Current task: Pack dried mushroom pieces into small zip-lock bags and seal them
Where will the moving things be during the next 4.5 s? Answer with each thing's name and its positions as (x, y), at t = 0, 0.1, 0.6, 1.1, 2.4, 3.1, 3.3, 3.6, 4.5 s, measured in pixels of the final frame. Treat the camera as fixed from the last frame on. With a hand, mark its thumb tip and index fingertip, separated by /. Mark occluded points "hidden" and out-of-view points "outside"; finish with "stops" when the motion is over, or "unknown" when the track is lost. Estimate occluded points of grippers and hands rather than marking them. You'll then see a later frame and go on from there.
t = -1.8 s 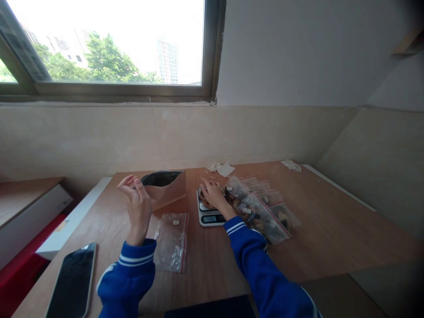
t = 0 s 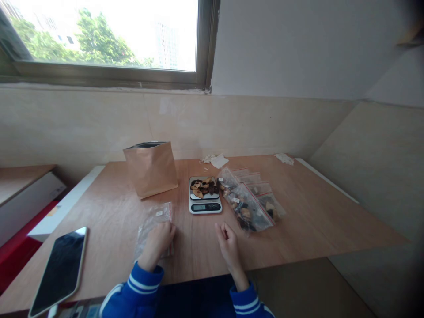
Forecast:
small clear zip-lock bag: (155, 221) (160, 221) (181, 213) (176, 212) (178, 201) (180, 204) (179, 203) (179, 203) (177, 206)
pinch of dark dried mushroom pieces: hidden hidden hidden hidden (214, 187) (186, 191) (182, 198) (181, 200) (179, 203)
left hand: (172, 225)/(172, 233) (176, 225)/(176, 233) (194, 224)/(200, 223) (195, 226)/(195, 228) (173, 201)/(175, 211) (177, 203)/(179, 211) (175, 203)/(178, 211) (175, 203)/(178, 210) (172, 202)/(175, 211)
right hand: (216, 224)/(223, 238) (208, 227)/(212, 240) (196, 216)/(193, 218) (195, 216)/(192, 217) (213, 188)/(212, 184) (186, 191)/(184, 192) (183, 195)/(182, 189) (187, 195)/(181, 190) (195, 190)/(200, 180)

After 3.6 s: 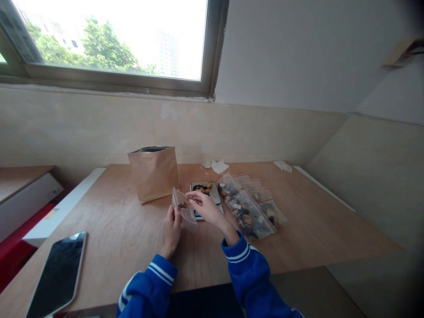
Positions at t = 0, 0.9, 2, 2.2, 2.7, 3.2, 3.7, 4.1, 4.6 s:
dried mushroom pieces: (202, 189) (200, 192) (187, 200) (186, 204) (181, 207) stops
small bunch of dried mushroom pieces: hidden hidden (200, 186) (200, 186) (195, 188) (196, 188) (196, 186) (179, 196) hidden
right hand: (190, 200)/(184, 195) (196, 195)/(201, 185) (187, 190)/(185, 193) (183, 197)/(184, 194) (193, 188)/(192, 181) (194, 185)/(194, 187) (199, 170)/(196, 182) (185, 176)/(178, 188) (201, 196)/(199, 194)

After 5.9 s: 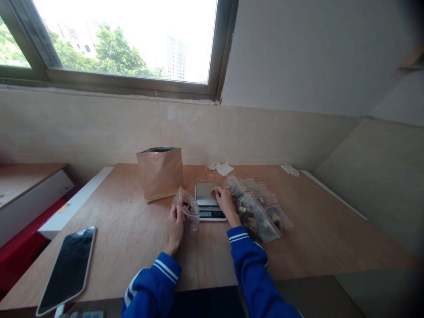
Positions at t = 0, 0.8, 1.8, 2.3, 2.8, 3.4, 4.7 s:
small clear zip-lock bag: (188, 210) (187, 209) (198, 216) (199, 219) stops
dried mushroom pieces: (187, 208) (187, 209) (198, 219) (199, 222) stops
left hand: (180, 205)/(183, 216) (177, 205)/(181, 214) (184, 206)/(186, 206) (182, 204)/(187, 210) unknown
right hand: (217, 193)/(211, 190) (199, 205)/(199, 195) (212, 205)/(207, 206) (218, 205)/(214, 207) (223, 206)/(221, 206) (222, 207)/(219, 206) (217, 208)/(216, 208)

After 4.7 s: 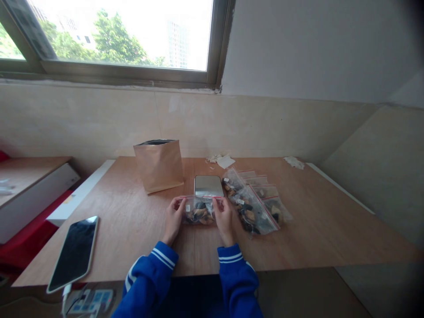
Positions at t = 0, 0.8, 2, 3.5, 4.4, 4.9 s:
small clear zip-lock bag: (199, 211) (199, 211) (198, 213) (197, 216) stops
dried mushroom pieces: (199, 214) (199, 215) (198, 216) (197, 220) stops
left hand: (185, 200)/(186, 199) (184, 200)/(186, 200) (187, 202)/(187, 200) (192, 205)/(194, 204) (196, 210)/(196, 209) (183, 203)/(188, 204)
right hand: (215, 200)/(215, 199) (215, 199)/(214, 201) (210, 201)/(209, 200) (205, 204)/(204, 204) (199, 209)/(199, 210) (208, 204)/(203, 206)

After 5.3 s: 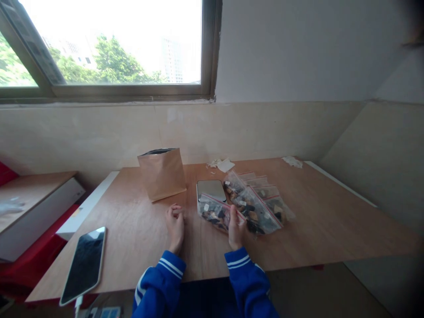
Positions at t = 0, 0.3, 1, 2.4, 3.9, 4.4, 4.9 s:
brown kraft paper pouch: (163, 175) (163, 175) (163, 175) hidden (173, 176) stops
small clear zip-lock bag: (216, 213) (248, 211) (246, 214) (252, 196) (249, 195) (250, 196) (245, 198)
pile of filled zip-lock bags: (259, 203) (259, 203) (259, 203) (264, 192) (260, 194) stops
dried mushroom pieces: (215, 216) (247, 213) (245, 217) hidden hidden hidden hidden
right hand: (234, 208)/(228, 209) (266, 216)/(269, 209) (255, 213)/(249, 205) (240, 203)/(240, 194) (240, 203)/(240, 195) (250, 201)/(257, 195) (249, 196)/(249, 198)

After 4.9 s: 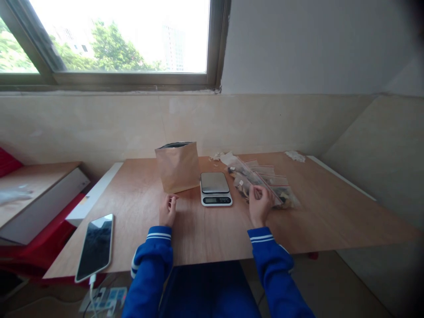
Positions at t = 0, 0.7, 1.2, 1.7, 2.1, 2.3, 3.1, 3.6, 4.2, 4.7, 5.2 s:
small clear zip-lock bag: (248, 188) (184, 199) (185, 201) (194, 196) (191, 194) (190, 192) (187, 191) (189, 193) stops
dried mushroom pieces: hidden (192, 209) (193, 204) (194, 199) (190, 195) (189, 199) (188, 199) (189, 198) (187, 194) stops
pinch of dried mushroom pieces: hidden hidden hidden hidden hidden hidden hidden (189, 183) (190, 177) (175, 142) (172, 144)
left hand: (174, 198)/(177, 199) (182, 201)/(188, 204) (188, 204)/(188, 211) (181, 190)/(191, 191) (179, 187)/(189, 185) (180, 187)/(188, 183) (179, 188)/(185, 186) (182, 188)/(188, 183) (180, 191)/(185, 187) stops
right hand: (252, 187)/(251, 189) (186, 202)/(185, 208) (194, 203)/(195, 206) (207, 183)/(210, 186) (195, 191)/(190, 192) (187, 194)/(184, 190) (186, 193)/(184, 186) (186, 186)/(183, 183) (190, 179)/(189, 180) (172, 145)/(171, 145) (172, 144)/(170, 145)

